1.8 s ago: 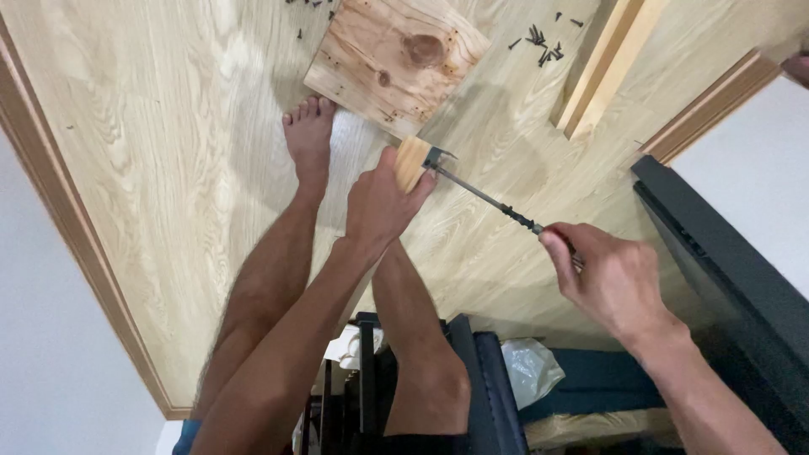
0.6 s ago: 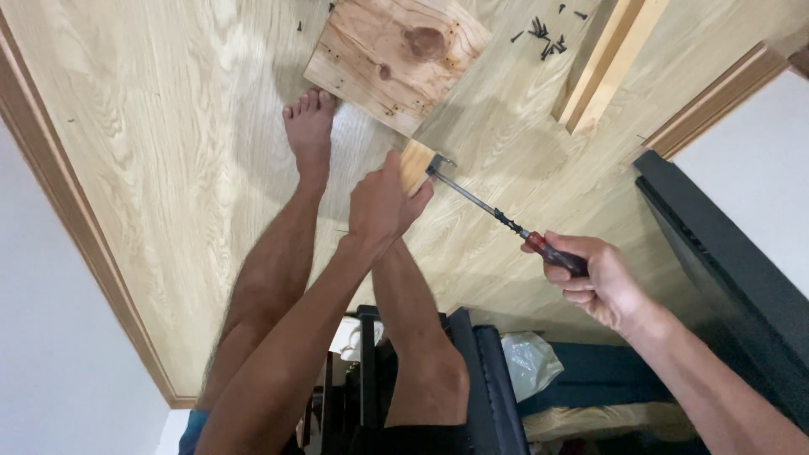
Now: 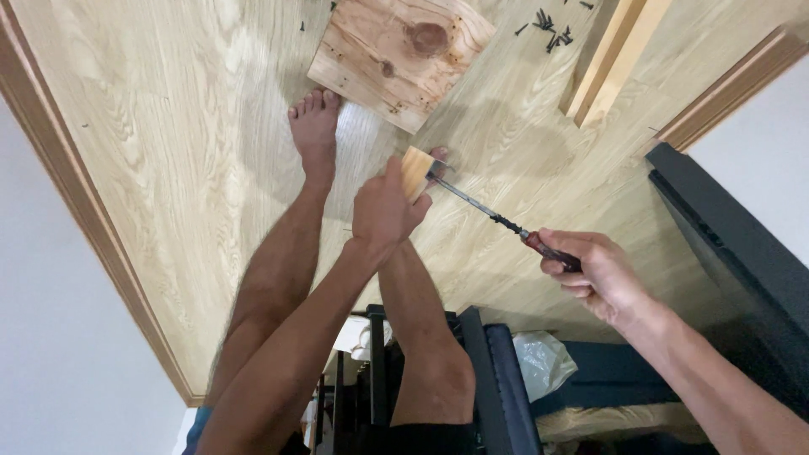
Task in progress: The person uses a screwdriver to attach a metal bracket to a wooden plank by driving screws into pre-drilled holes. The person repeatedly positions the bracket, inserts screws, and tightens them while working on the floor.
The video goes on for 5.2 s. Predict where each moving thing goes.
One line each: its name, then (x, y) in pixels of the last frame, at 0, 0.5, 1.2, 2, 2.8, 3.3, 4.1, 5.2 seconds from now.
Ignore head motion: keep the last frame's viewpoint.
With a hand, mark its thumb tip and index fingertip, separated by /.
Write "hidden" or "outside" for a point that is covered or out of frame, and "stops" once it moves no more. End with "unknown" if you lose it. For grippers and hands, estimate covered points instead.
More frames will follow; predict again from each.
red-handled screwdriver: (506, 222) (502, 220) (497, 219) (458, 233) (523, 221) (480, 169) (497, 164) (512, 143)
wooden plank: (382, 253) (380, 259) (373, 254) (397, 252) (398, 238) (390, 255) (395, 270) (404, 261)
metal angle bracket: (437, 168) (432, 165) (426, 165) (387, 130) (445, 185) (445, 179) (440, 177) (452, 150)
left hand: (425, 196)/(400, 171) (428, 195)/(401, 175) (419, 195)/(391, 175) (411, 166)/(417, 173) (450, 213)/(444, 170) (444, 207)/(439, 173) (448, 215)/(450, 206) (446, 167)/(458, 198)
right hand: (533, 247)/(535, 235) (553, 250)/(523, 223) (524, 237)/(512, 227) (422, 263)/(430, 238) (457, 230)/(489, 201) (453, 178)/(466, 169) (468, 174)/(463, 160) (481, 166)/(471, 165)

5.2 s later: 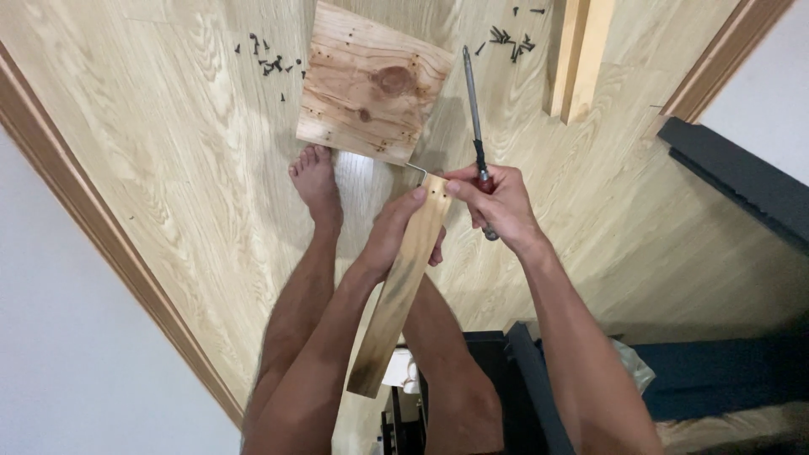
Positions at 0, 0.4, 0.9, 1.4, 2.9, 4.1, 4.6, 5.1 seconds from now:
red-handled screwdriver: (479, 149) (499, 37) outside (459, 145) (459, 168) (527, 46) (506, 37) (490, 147)
wooden plank: (399, 284) (388, 261) (373, 266) (391, 273) (391, 276) (392, 263) (392, 251) (392, 254)
metal angle bracket: (421, 171) (371, 154) (349, 150) (386, 161) (395, 166) (358, 158) (355, 150) (370, 157)
metal angle bracket: hidden hidden hidden (407, 166) (417, 178) (383, 160) (380, 153) (393, 157)
black screw: hidden hidden hidden hidden hidden hidden (484, 39) (443, 159)
left hand: (416, 187)/(441, 213) (372, 171)/(402, 194) (349, 180)/(394, 183) (380, 175)/(418, 198) (415, 189)/(424, 193) (385, 170)/(392, 187) (383, 163)/(389, 181) (394, 170)/(396, 176)
right hand: (454, 178)/(447, 179) (475, 46)/(478, 42) (461, 6)/(471, 5) (425, 165)/(425, 154) (435, 173)/(434, 160) (496, 60)/(500, 60) (484, 49)/(487, 51) (450, 163)/(456, 155)

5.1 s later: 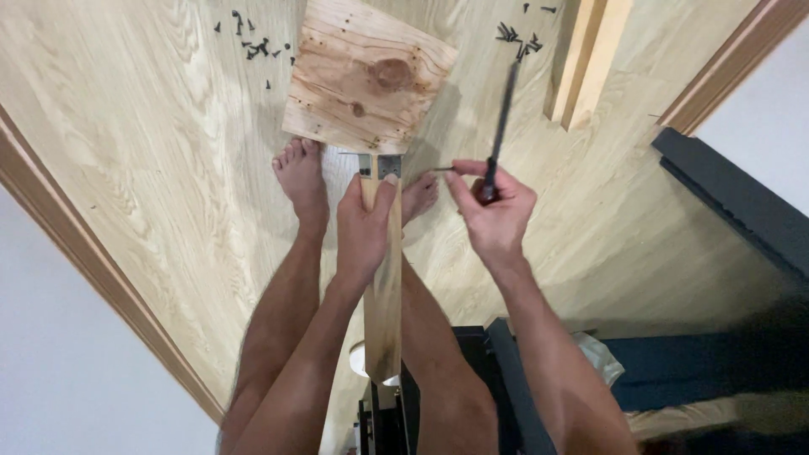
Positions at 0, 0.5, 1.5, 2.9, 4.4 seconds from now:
red-handled screwdriver: (494, 158) (442, 173) (495, 189) (497, 232) (509, 233)
wooden plank: (386, 269) (385, 274) (379, 274) (372, 279) (372, 276)
metal angle bracket: (364, 163) (377, 171) (380, 170) (376, 171) (391, 180)
metal angle bracket: (389, 164) (402, 175) (404, 173) (400, 173) (411, 184)
black screw: (442, 168) (417, 182) (412, 182) (408, 182) (415, 194)
left hand: (391, 180)/(391, 184) (403, 187)/(397, 188) (404, 190)/(393, 191) (398, 186)/(389, 189) (410, 201)/(394, 196)
right hand: (450, 174)/(457, 165) (424, 188)/(430, 177) (477, 220)/(487, 193) (523, 259)/(521, 242) (552, 261)/(546, 237)

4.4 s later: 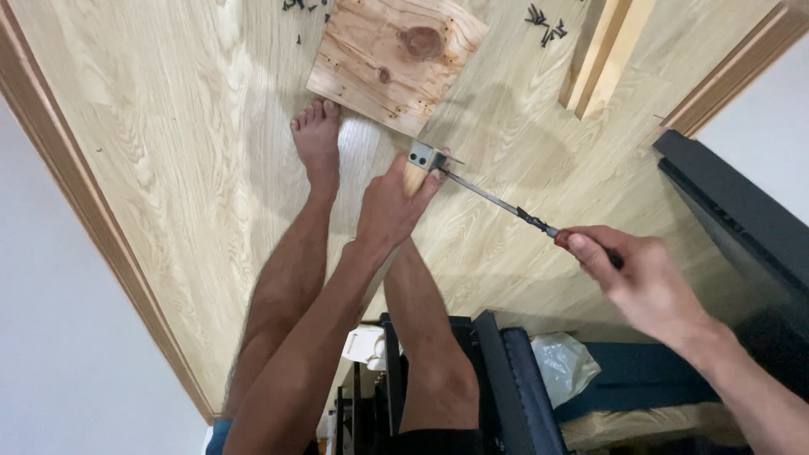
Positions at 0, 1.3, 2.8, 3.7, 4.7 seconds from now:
red-handled screwdriver: (531, 220) (525, 232) (525, 219) (496, 111) (471, 100)
wooden plank: (389, 246) (390, 253) (390, 245) (416, 82) (384, 115)
metal angle bracket: (421, 154) (427, 164) (426, 156) (446, 48) (438, 38)
metal angle bracket: (440, 161) (444, 171) (444, 164) (461, 59) (452, 55)
black screw: (442, 171) (446, 180) (445, 173) (459, 66) (450, 64)
left hand: (438, 177)/(421, 171) (437, 189)/(426, 175) (438, 178)/(423, 162) (455, 70)/(424, 56) (453, 81)/(441, 52)
right hand: (570, 252)/(566, 228) (555, 270)/(554, 254) (558, 237)/(545, 227) (507, 135)/(511, 123) (480, 127)/(492, 125)

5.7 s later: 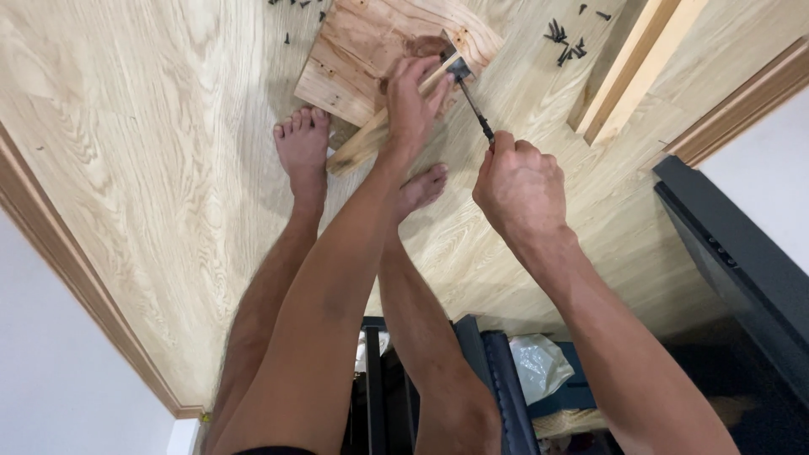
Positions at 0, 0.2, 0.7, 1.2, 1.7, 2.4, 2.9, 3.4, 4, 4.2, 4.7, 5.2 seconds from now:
red-handled screwdriver: (485, 126) (481, 124) (481, 127) (477, 128) (478, 133) (483, 130) (471, 124) (460, 133) (467, 124) (474, 124) (459, 116) (470, 114)
wooden plank: (384, 123) (383, 119) (386, 114) (384, 116) (384, 113) (383, 113) (378, 113) (379, 112) (381, 113) (379, 110) (377, 110) (376, 103)
metal angle bracket: (447, 52) (445, 50) (444, 46) (443, 48) (444, 45) (444, 46) (439, 43) (439, 44) (444, 47) (442, 42) (439, 40) (440, 31)
metal angle bracket: (459, 68) (456, 67) (456, 66) (456, 67) (458, 64) (457, 64) (452, 64) (451, 64) (457, 65) (456, 63) (451, 61) (452, 51)
black screw: (458, 78) (456, 77) (454, 75) (454, 75) (456, 74) (455, 74) (450, 74) (450, 74) (456, 75) (456, 72) (450, 71) (450, 63)
left hand: (448, 79)/(435, 58) (448, 76)/(434, 60) (447, 74)/(435, 65) (448, 74)/(434, 64) (447, 73)/(434, 65) (448, 72)/(435, 64) (443, 72)/(428, 65) (439, 72)/(426, 62) (447, 72)/(431, 63) (442, 74)/(431, 65) (440, 68)/(427, 59) (440, 60)/(426, 51)
right hand: (490, 152)/(500, 153) (487, 154)/(496, 158) (497, 147)/(496, 141) (487, 176)/(488, 140) (491, 153)/(486, 143) (494, 150)/(494, 138) (474, 173)/(479, 140) (460, 155)/(461, 146) (475, 144)/(473, 135) (490, 131)/(484, 124) (461, 158)/(469, 135) (477, 130)/(470, 126)

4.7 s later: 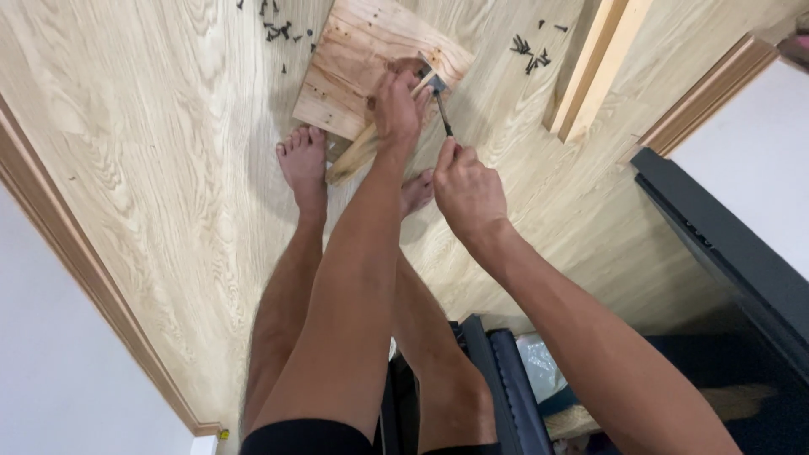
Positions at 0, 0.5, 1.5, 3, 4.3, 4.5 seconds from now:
right hand: (453, 165)/(457, 145) (464, 139)/(458, 137) (456, 158)/(454, 145) (457, 156)/(465, 138) (450, 167)/(455, 146) (444, 161)/(450, 147)

